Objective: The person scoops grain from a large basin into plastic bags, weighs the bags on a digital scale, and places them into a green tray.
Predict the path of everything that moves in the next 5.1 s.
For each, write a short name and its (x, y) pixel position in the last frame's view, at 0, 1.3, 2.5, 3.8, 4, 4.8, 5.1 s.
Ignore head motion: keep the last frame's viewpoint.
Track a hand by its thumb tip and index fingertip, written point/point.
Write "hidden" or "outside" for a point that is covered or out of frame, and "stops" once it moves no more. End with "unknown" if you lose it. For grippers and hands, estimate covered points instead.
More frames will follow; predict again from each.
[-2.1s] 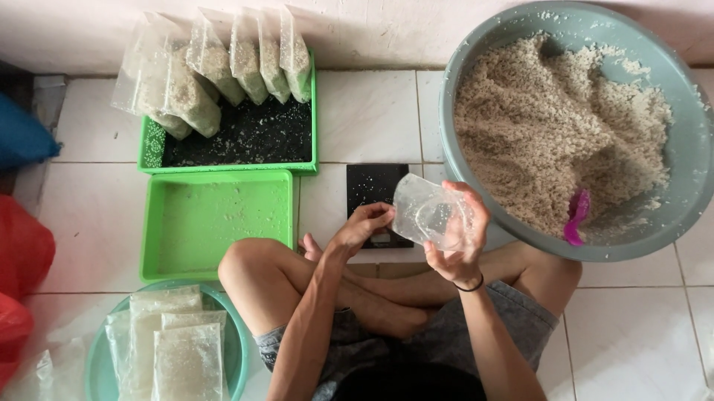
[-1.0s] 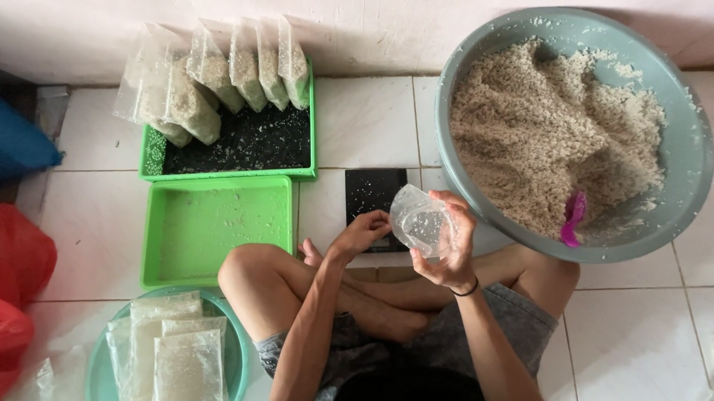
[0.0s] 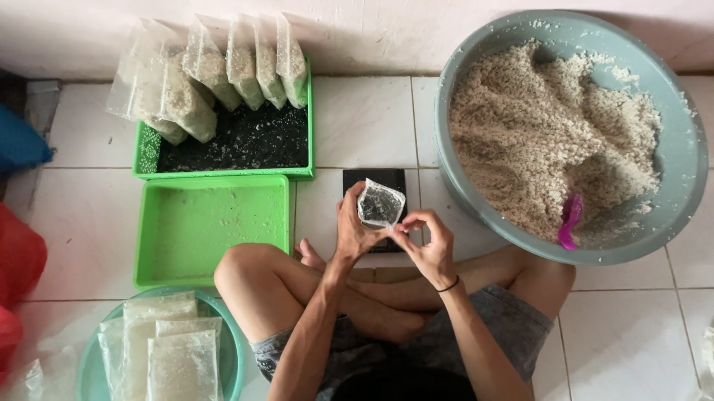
clear plastic bag: (380, 206) (393, 224) (544, 159) (526, 147) (536, 149) (555, 154) (566, 146)
purple plastic scoop: (571, 219) (571, 219) (571, 219) (610, 191) (610, 195) (621, 196) (665, 156)
left hand: (400, 232)/(365, 184) (399, 247)/(395, 200) (559, 199)/(571, 110) (544, 183)/(519, 119) (552, 185)/(529, 118) (555, 188)/(537, 124) (579, 184)/(544, 116)
right hand: (390, 228)/(403, 221) (415, 213)/(405, 192) (504, 194)/(549, 138) (635, 210)/(636, 225) (631, 202)/(637, 219) (655, 204)/(655, 228) outside/(694, 187)

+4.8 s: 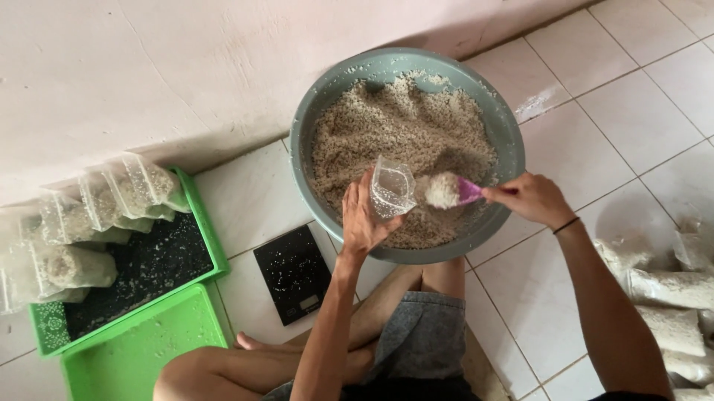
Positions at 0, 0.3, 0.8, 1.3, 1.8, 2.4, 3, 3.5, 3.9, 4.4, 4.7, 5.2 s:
purple plastic scoop: (463, 192) (460, 166) (426, 166) (415, 171) (413, 177) (469, 186) (460, 206) (461, 170) (435, 171) (422, 179) (419, 176) (413, 177)
right hand: (482, 193)/(496, 207) (491, 177)/(487, 182) (444, 174)/(456, 177) (438, 182)/(447, 179) (444, 186)/(450, 181) (490, 187)/(493, 192) (472, 203)/(493, 220) (486, 174)/(495, 192) (461, 177)/(468, 181) (446, 190)/(451, 190) stops

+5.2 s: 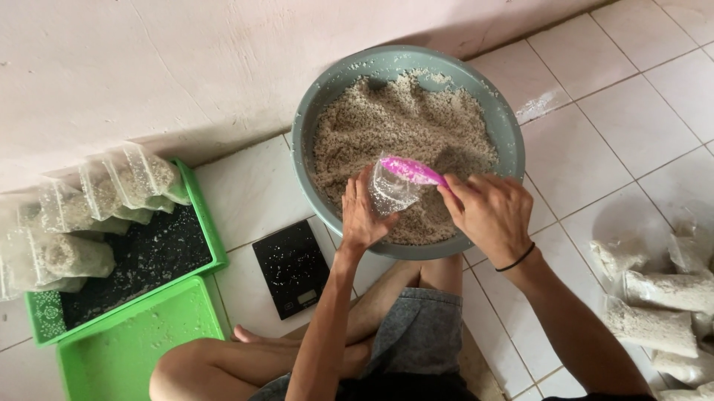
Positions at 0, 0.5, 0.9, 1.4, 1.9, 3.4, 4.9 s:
purple plastic scoop: (416, 172) (467, 163) (461, 198) (459, 207) (465, 185) (422, 170) (458, 187)
left hand: (396, 218)/(370, 168) (395, 215)/(370, 163) (399, 216)/(371, 164) (410, 217)/(369, 163) (407, 213)/(372, 162) stops
right hand: (447, 186)/(449, 182) (483, 171)/(493, 177) (470, 197)/(485, 207) (475, 205)/(492, 216) (485, 186)/(496, 200) (446, 187)/(455, 185) (472, 193)/(483, 199)

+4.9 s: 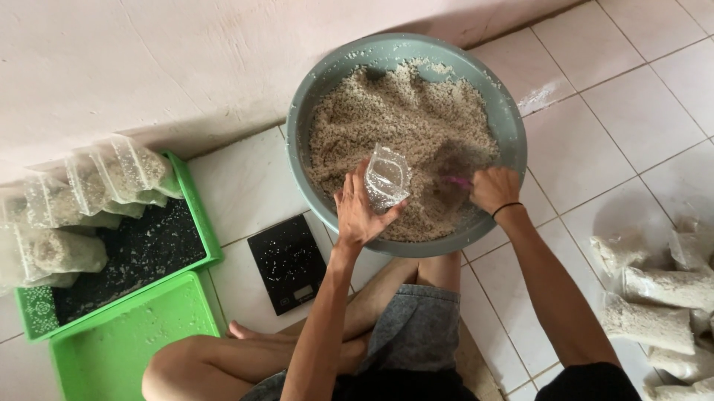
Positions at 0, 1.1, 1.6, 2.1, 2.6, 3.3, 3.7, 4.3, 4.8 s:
purple plastic scoop: (457, 182) (462, 164) (425, 162) (412, 171) (430, 152) (462, 171) (456, 195) (458, 188) (440, 158)
right hand: (472, 187)/(483, 194) (489, 166)/(495, 181) (449, 171)/(452, 172) (436, 185)/(440, 184) (465, 171)/(467, 171) (479, 180)/(485, 191) (472, 194)/(493, 205) (480, 189)/(508, 207) (465, 161)/(485, 189)

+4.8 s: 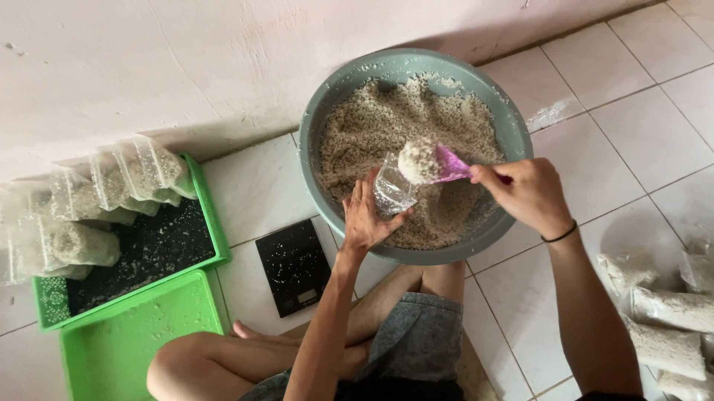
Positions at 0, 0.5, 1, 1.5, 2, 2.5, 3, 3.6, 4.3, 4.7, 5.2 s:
purple plastic scoop: (446, 166) (423, 176) (418, 173) (487, 164) (460, 196) (462, 208) (474, 172) (436, 175) (434, 163) (482, 174) (465, 185)
right hand: (471, 169)/(489, 198) (446, 185)/(453, 188) (447, 190)/(456, 184) (503, 172)/(513, 185) (471, 200)/(482, 209) (477, 204)/(501, 215) (498, 177)/(517, 205) (460, 182)/(465, 186) (462, 179)/(468, 175) (492, 181)/(505, 190) (474, 190)/(482, 199)

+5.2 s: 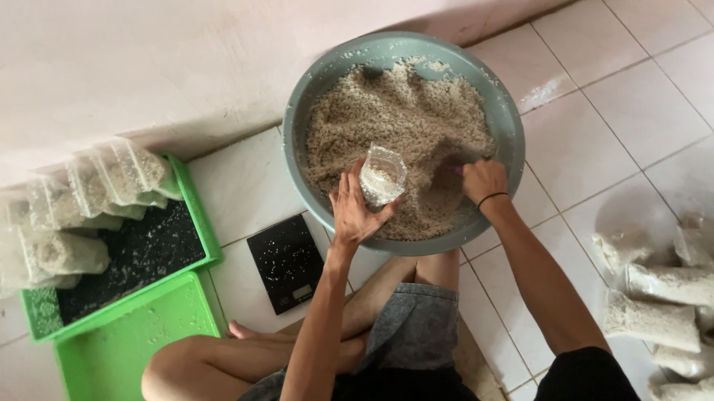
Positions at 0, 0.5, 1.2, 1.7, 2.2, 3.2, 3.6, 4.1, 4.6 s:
purple plastic scoop: (457, 170) (456, 198) (447, 150) (416, 162) (413, 163) (416, 167) (441, 154) (464, 173) (462, 202)
left hand: (399, 200)/(362, 156) (400, 201)/(364, 158) (401, 203)/(363, 158) (402, 203)/(367, 159) (402, 203)/(366, 159) (402, 205)/(367, 160) (402, 205)/(366, 161) (401, 203)/(364, 160) (357, 159)/(367, 157)
right hand: (466, 175)/(475, 184) (470, 193)/(493, 204) (470, 151)/(501, 180) (442, 172)/(446, 171) (445, 174)/(448, 170) (446, 173)/(453, 178) (474, 164)/(473, 175) (478, 185)/(490, 189) (382, 197)/(390, 192)

